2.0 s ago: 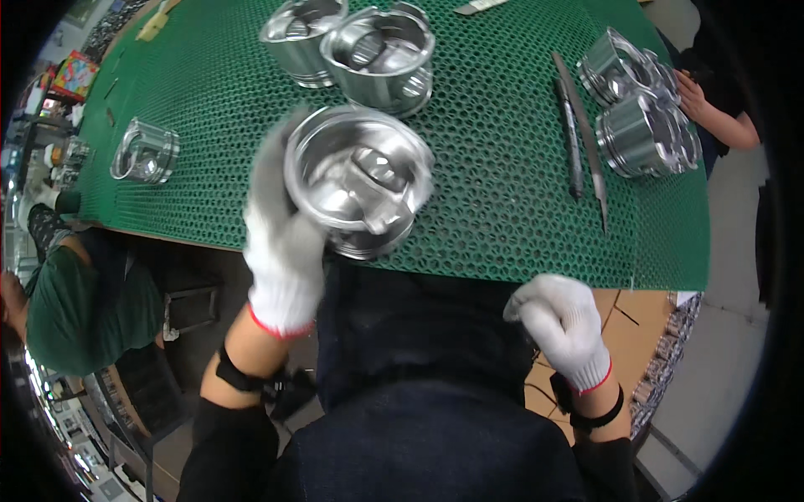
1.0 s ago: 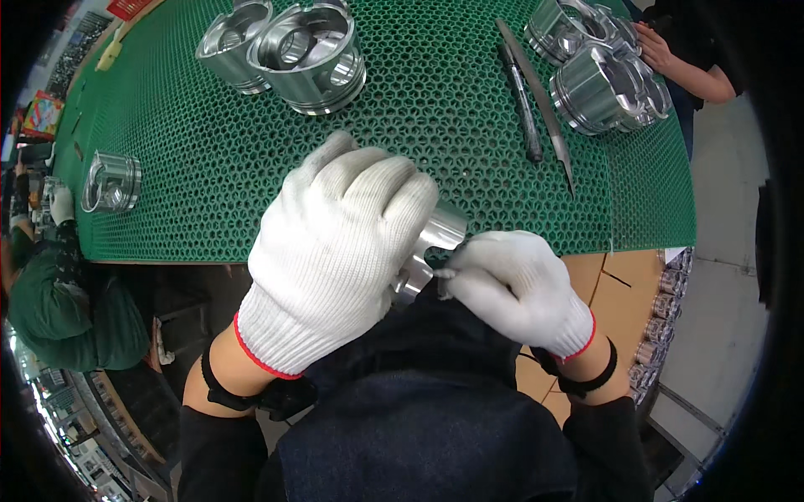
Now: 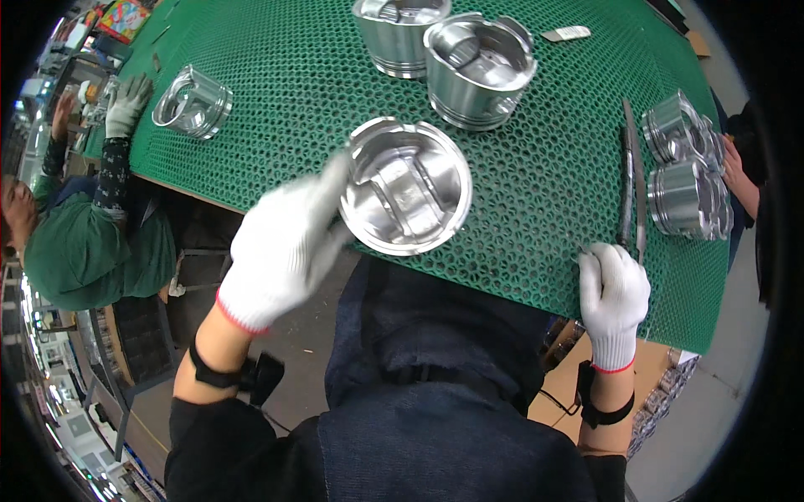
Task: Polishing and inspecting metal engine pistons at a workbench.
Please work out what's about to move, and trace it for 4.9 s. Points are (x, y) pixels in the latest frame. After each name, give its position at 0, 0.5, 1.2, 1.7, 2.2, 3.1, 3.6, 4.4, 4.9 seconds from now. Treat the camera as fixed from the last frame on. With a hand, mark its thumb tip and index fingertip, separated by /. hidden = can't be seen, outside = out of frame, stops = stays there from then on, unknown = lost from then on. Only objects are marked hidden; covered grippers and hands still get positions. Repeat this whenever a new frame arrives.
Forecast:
machined aluminium piston: (404, 187) (338, 130) (233, 49) stops
machined aluminium piston: (479, 72) (479, 72) (404, 107) (419, 242) (397, 165) (405, 178) (455, 196) (431, 235) (425, 184)
thin dark metal deburring tool: (546, 284) (576, 257) (580, 254) (582, 256) (582, 255) (584, 229) (516, 205) (551, 362) (626, 269)
left hand: (350, 231)/(353, 158) (340, 190)/(345, 145) (422, 171)/(414, 131) (404, 304)/(403, 260) (383, 203)/(385, 183) (398, 266)/(401, 213) (450, 186)/(455, 164) (414, 303)/(399, 267) (399, 233)/(412, 205)
right hand: (584, 257)/(590, 252) (577, 261)/(585, 258) (576, 263)/(584, 256) (585, 257)/(589, 250) (586, 256)/(590, 249) (587, 260)/(591, 236) (548, 240)/(535, 200) (542, 298)/(512, 291) (644, 259)/(601, 219)

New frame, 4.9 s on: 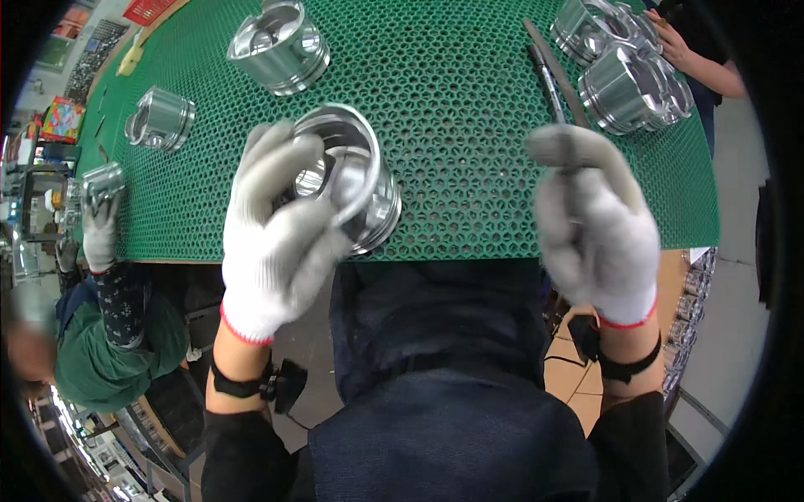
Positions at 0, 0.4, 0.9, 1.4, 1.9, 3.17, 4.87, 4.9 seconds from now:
machined aluminium piston: (344, 179) (354, 174) (374, 196) (442, 222) (445, 203) (459, 226) (140, 193) (140, 193)
thin dark metal deburring tool: (569, 188) (427, 179) (572, 282) (503, 224) (465, 267) (487, 253) hidden hidden
left hand: (333, 231)/(326, 203) (362, 224)/(358, 206) (248, 194)/(245, 152) (428, 216)/(467, 167) (434, 173)/(446, 131) (435, 218)/(479, 168) (310, 55)/(285, 38) (306, 51)/(275, 49)
right hand: (581, 169)/(526, 147) (460, 194)/(438, 167) (590, 217)/(553, 210) (504, 239)/(501, 233) (476, 272)/(495, 268) (488, 260)/(489, 256) (665, 325)/(672, 298) (665, 326)/(673, 299)

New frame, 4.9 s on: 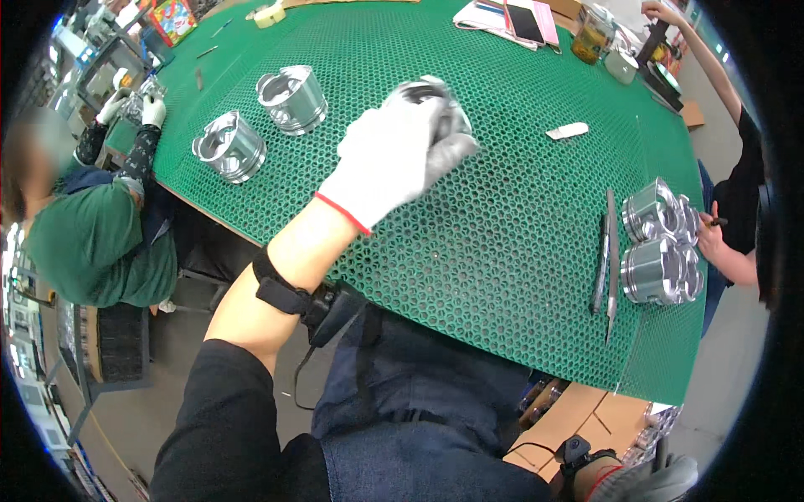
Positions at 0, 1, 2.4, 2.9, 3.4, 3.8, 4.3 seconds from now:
machined aluminium piston: (431, 117) (414, 295) (470, 277) (463, 287) (453, 298) (444, 267) (466, 254)
thin dark metal deburring tool: hidden hidden (553, 326) (493, 311) (540, 415) (597, 349) (502, 282)
left hand: (472, 144)/(443, 121) (388, 308)/(387, 282) (451, 282)/(455, 261) (438, 324)/(454, 312) (429, 350)/(418, 323) (425, 332)/(435, 297) (455, 301)/(465, 286)
right hand: (621, 436)/(631, 420) (567, 329)/(568, 319) (556, 344)/(554, 307) (508, 334)/(506, 305) (555, 358)/(527, 350) (611, 354)/(588, 312) (518, 305)/(512, 277)

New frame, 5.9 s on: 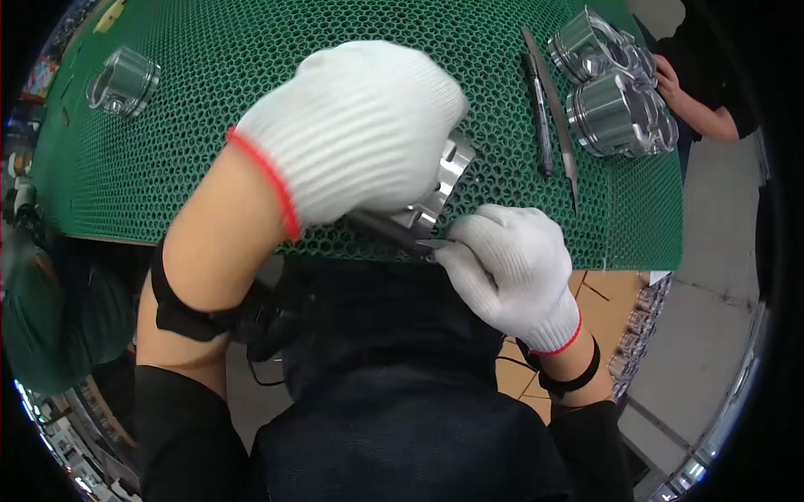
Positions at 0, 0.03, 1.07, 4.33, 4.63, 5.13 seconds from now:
machined aluminium piston: (415, 191) (414, 187) (360, 188) (79, 157) stops
thin dark metal deburring tool: (437, 243) (439, 245) (486, 292) hidden (586, 240) (594, 249)
left hand: (403, 153)/(421, 120) (399, 144)/(418, 114) (351, 167)/(364, 108) (279, 206)/(281, 155) (496, 196)/(560, 137) (591, 127)/(593, 98)
right hand: (438, 251)/(465, 255) (437, 252)/(466, 256) (489, 292)/(464, 310) (586, 222)/(570, 207) (606, 235)/(562, 205) (614, 250)/(566, 215)

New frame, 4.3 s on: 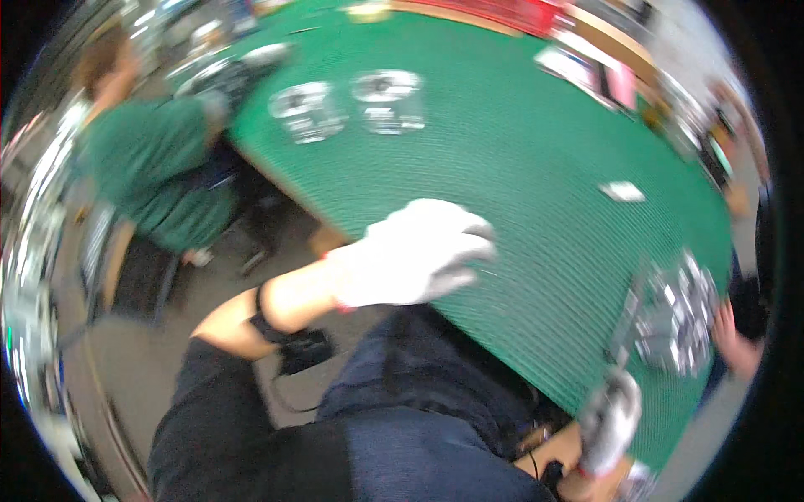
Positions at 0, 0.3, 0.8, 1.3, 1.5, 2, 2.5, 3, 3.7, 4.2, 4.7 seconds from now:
machined aluminium piston: (666, 336) (666, 336) (655, 328) (458, 304) (460, 322) (465, 336) (488, 291) (472, 288) (512, 280) (509, 291) (503, 283)
thin dark metal deburring tool: hidden (608, 398) (610, 406) (624, 400) (621, 393) (624, 387) (620, 387) (616, 393) (558, 330) (530, 328) (585, 385)
left hand: (465, 280)/(487, 253) (577, 341)/(625, 322) (647, 325)/(658, 306) (441, 320)/(452, 287) (432, 346)/(447, 309) (432, 355)/(446, 326) (466, 295)/(469, 263) (406, 230)/(478, 253) (502, 279)/(506, 261) (485, 339)/(504, 326) (470, 330)/(473, 303)
right hand: (613, 390)/(608, 376) (622, 397)/(605, 371) (623, 410)/(604, 378) (634, 403)/(623, 378) (632, 396)/(626, 368) (634, 387)/(629, 365) (629, 389)/(622, 368) (626, 390)/(623, 369) (568, 352)/(564, 313) (534, 346)/(538, 319) (610, 370)/(588, 344)

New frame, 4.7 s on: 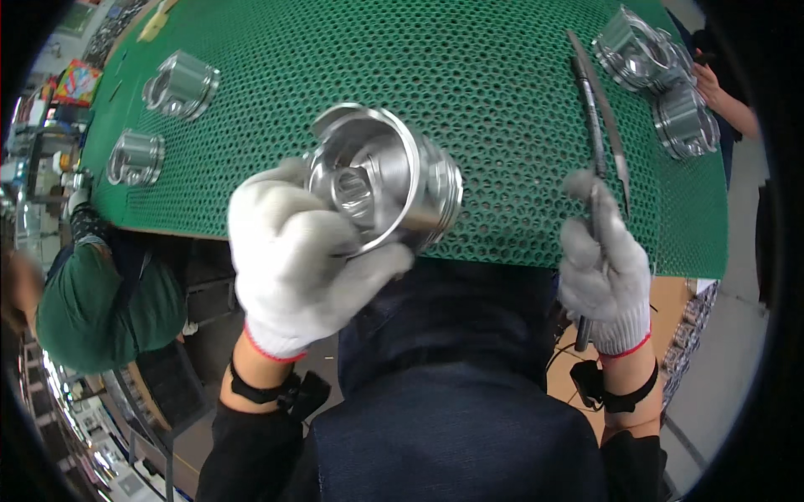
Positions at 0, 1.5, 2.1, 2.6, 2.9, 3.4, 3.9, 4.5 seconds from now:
machined aluminium piston: (382, 179) (423, 182) (477, 195) (396, 205) (400, 205) (403, 196) (272, 130) (170, 125)
thin dark metal deburring tool: (593, 245) (568, 297) (476, 262) (514, 197) (547, 197) (584, 198) hidden hidden
left hand: (387, 258)/(349, 234) (426, 162)/(440, 103) (457, 180)/(482, 143) (389, 172)/(393, 136) (411, 197)/(401, 137) (327, 267)/(344, 211) (280, 165)/(257, 133) (179, 134)/(165, 122)
right hand: (616, 209)/(567, 185) (570, 278)/(537, 294) (484, 263)/(507, 266) (516, 205)/(530, 209) (476, 217)/(496, 226) (584, 201)/(588, 195) (585, 207)/(586, 199) (588, 210)/(593, 201)

